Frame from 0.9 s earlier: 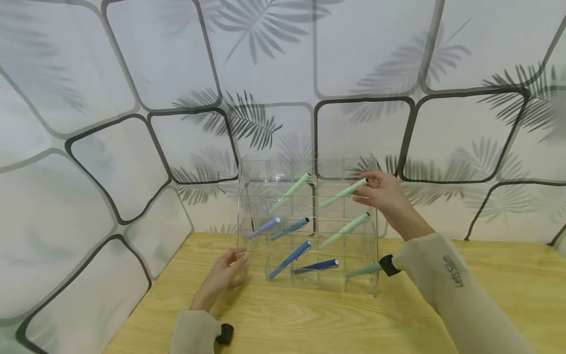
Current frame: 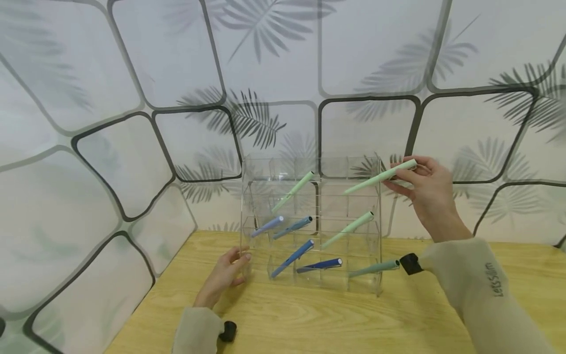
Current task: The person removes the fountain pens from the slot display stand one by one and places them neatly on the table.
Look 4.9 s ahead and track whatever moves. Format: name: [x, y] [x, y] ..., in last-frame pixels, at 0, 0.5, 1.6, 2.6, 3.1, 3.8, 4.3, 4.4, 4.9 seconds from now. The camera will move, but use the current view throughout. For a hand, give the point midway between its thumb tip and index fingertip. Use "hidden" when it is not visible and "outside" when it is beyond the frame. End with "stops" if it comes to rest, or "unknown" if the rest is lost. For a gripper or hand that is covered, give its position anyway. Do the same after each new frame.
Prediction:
light green fountain pen: [381, 177] [401, 184] [431, 201] [428, 232] [428, 243] [428, 254] [423, 262] [421, 262] [422, 267]
right hand: [398, 161] [422, 165] [443, 175] [436, 204] [433, 213] [430, 224] [420, 232] [419, 232] [417, 237]

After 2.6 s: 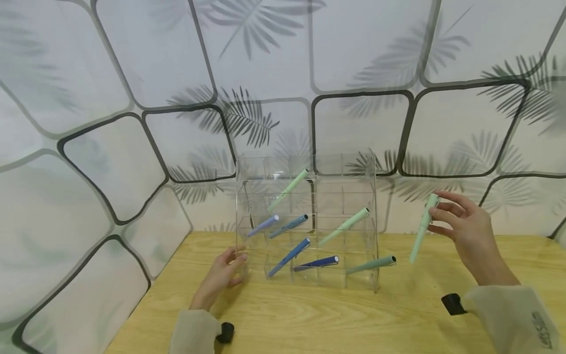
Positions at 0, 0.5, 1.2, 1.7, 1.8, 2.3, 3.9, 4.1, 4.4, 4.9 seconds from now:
light green fountain pen: [424, 227] [424, 239] [424, 249] [419, 257] [418, 258] [419, 263] [413, 281] [405, 280] stops
right hand: [431, 199] [428, 208] [425, 220] [416, 227] [415, 228] [413, 232] [411, 255] unknown

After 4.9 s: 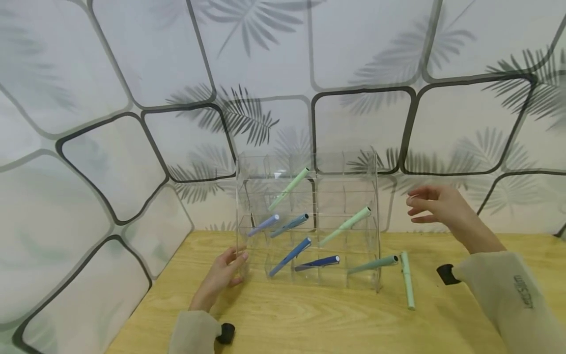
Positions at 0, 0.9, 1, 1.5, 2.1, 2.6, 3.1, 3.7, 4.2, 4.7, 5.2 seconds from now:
light green fountain pen: [290, 187] [290, 187] [290, 187] [290, 187] [290, 187] [290, 187] [290, 188] [292, 185] [302, 176] [320, 170] [336, 169]
right hand: [405, 197] [352, 165] [344, 166] [320, 170] [312, 171] [307, 173] [301, 175] [304, 172] [318, 164] [338, 160] [355, 159]

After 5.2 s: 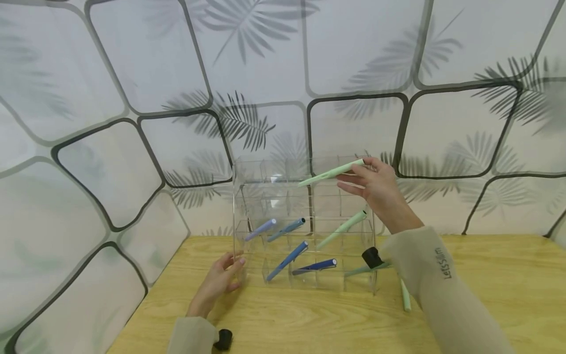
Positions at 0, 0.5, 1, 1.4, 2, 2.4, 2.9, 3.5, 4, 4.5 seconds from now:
light green fountain pen: [332, 173] [348, 175] [361, 175] [375, 177] [390, 180] [401, 186] [416, 197] [422, 215] [428, 229] [424, 252]
right hand: [350, 163] [369, 166] [382, 167] [398, 169] [414, 171] [422, 175] [431, 181] [429, 191] [430, 203] [417, 222]

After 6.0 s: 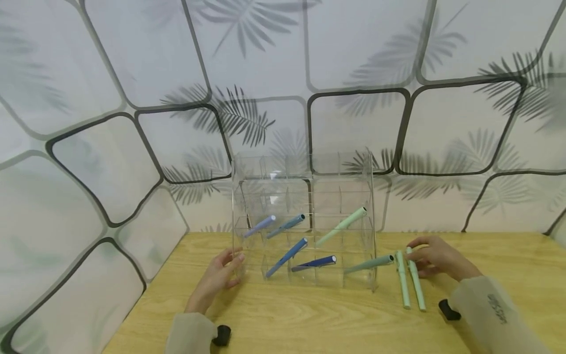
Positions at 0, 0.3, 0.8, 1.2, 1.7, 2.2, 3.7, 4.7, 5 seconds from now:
light green fountain pen: [342, 225] [342, 225] [342, 225] [342, 225] [342, 225] [342, 225] [342, 225] [355, 212] [362, 212]
right hand: [407, 251] [407, 256] [411, 242] [408, 228] [403, 219] [394, 214] [353, 218] [371, 203] [380, 204]

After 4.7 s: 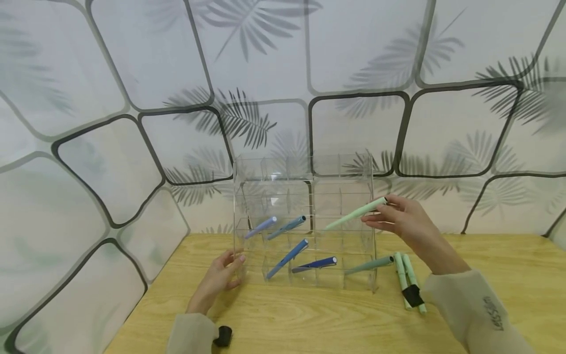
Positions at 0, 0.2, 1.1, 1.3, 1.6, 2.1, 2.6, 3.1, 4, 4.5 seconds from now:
light green fountain pen: [356, 213] [363, 213] [386, 215] [395, 213] [404, 212] [434, 227] [434, 246] [433, 262] [428, 281] [422, 282]
right hand: [371, 205] [380, 205] [411, 213] [421, 213] [430, 209] [449, 211] [440, 225] [434, 238] [422, 256] unknown

